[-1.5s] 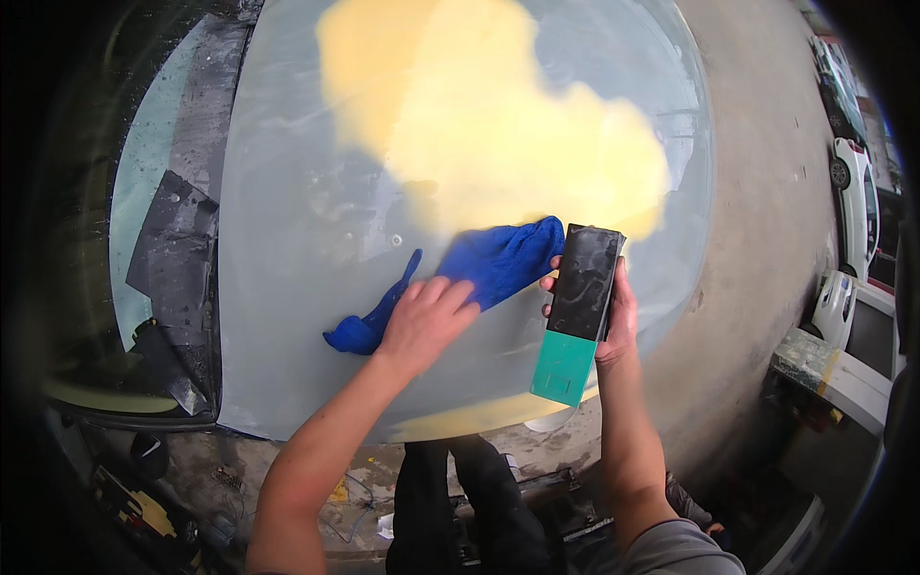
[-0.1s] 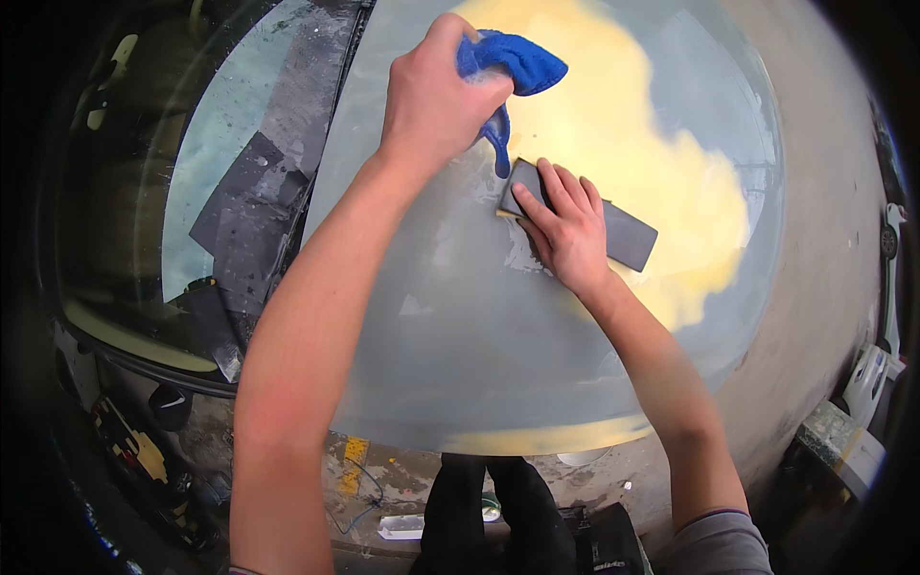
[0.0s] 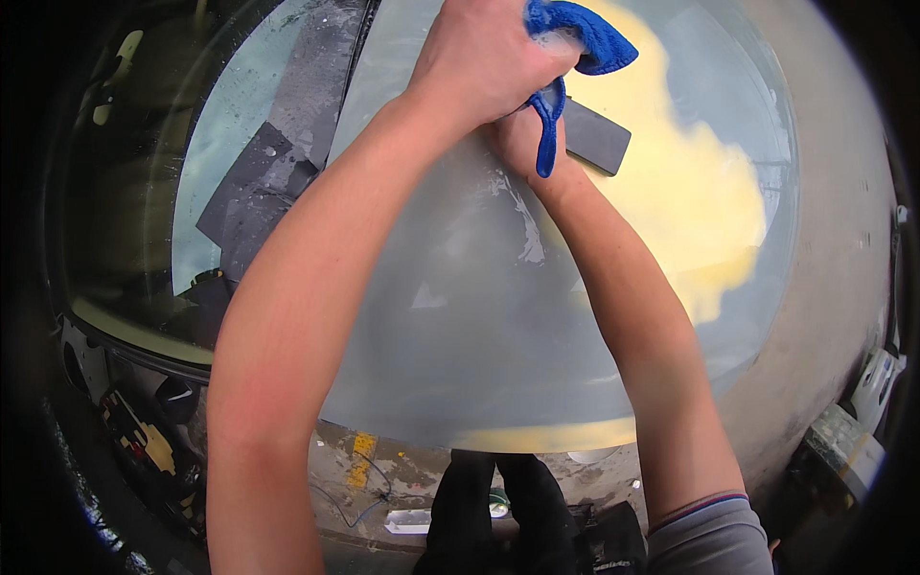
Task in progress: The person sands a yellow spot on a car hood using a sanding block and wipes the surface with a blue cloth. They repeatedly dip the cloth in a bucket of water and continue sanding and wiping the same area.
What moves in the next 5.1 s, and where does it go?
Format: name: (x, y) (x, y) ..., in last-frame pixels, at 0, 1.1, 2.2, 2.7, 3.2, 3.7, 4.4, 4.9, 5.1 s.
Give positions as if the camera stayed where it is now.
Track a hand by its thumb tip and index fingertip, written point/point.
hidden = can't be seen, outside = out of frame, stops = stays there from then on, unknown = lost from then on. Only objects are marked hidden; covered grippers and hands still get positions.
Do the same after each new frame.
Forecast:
blue cloth: (572, 40) (471, 255) stops
black and green sanding block: (561, 126) (540, 120) (541, 124) (523, 80) (526, 36) (521, 38) (519, 30) (523, 7) (533, 68)
left hand: (561, 44)/(533, 10) (374, 114)/(348, 95) (360, 122)/(340, 120) (365, 121)/(347, 123) (373, 107)/(360, 110) (364, 111)/(359, 118) (366, 114)/(359, 121) (372, 114)/(363, 119) (358, 128)/(350, 132)
right hand: (490, 125)/(484, 107) (496, 133)/(480, 107) (508, 125)/(484, 102) (490, 86)/(464, 63) (477, 37)/(466, 14) (477, 47)/(459, 28) (479, 31)/(458, 9) (485, 18)/outside (502, 79)/(478, 58)

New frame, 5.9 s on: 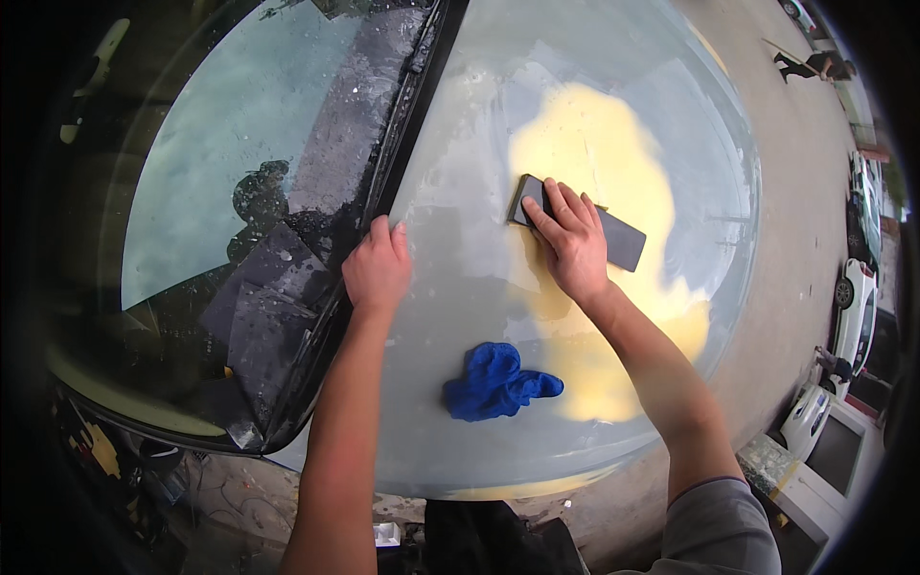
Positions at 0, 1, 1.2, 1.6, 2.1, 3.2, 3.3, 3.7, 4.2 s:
black and green sanding block: (578, 223) (580, 194) (569, 248) (570, 251) (584, 255) (569, 123) (574, 157) (605, 292) (448, 456)
left hand: (402, 223)/(387, 222) (418, 213)/(400, 212) (407, 217)/(389, 219) (402, 221)/(385, 222) (402, 221)/(384, 225) (408, 214)/(391, 212) (406, 212)/(390, 212) (400, 207)/(387, 184) (405, 437)/(446, 357)
right hand: (541, 212)/(528, 186) (545, 190)/(532, 159) (542, 236)/(528, 212) (537, 246)/(526, 227) (553, 243)/(542, 220) (518, 108)/(515, 83) (518, 143)/(513, 117) (601, 270)/(596, 223) (486, 420)/(471, 388)

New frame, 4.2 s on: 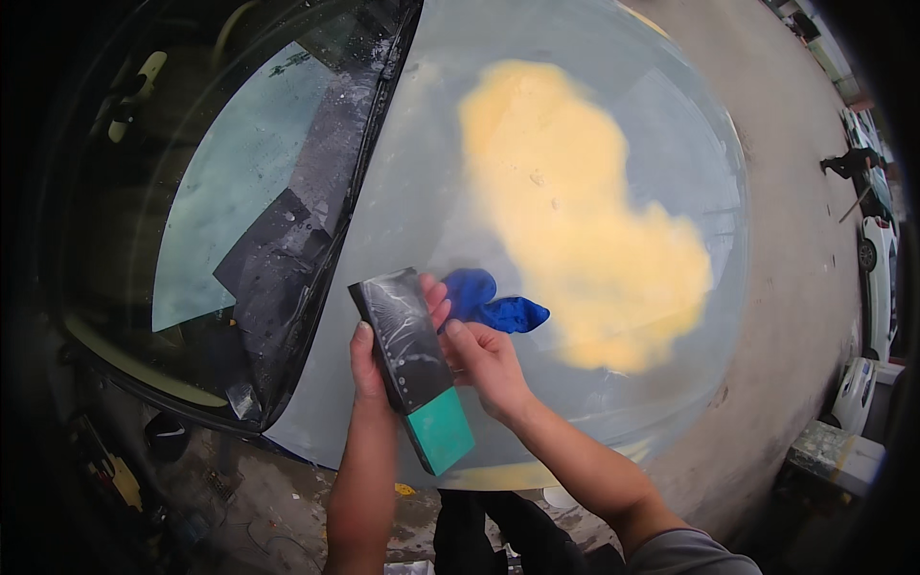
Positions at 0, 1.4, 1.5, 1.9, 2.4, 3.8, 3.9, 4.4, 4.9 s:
blue cloth: (483, 303) (592, 183) (596, 185) (597, 188) (595, 187) (597, 190) (596, 187) (589, 187) (596, 191)
black and green sanding block: (411, 368) (424, 153) (424, 162) (434, 160) (423, 183) (426, 176) (432, 156) (441, 92) (418, 134)
left hand: (355, 321)/(404, 271) (466, 152)/(469, 125) (459, 173)/(464, 144) (465, 173)/(474, 147) (455, 196)/(461, 172) (463, 182)/(471, 160) (464, 168)/(471, 147) (479, 94)/(488, 75) (447, 142)/(456, 120)
right hand: (445, 323)/(437, 310) (563, 169)/(579, 149) (569, 174)/(585, 154) (570, 176)/(585, 156) (569, 174)/(585, 154) (570, 179)/(586, 158) (567, 176)/(583, 156) (562, 178)/(577, 153) (568, 182)/(583, 158)

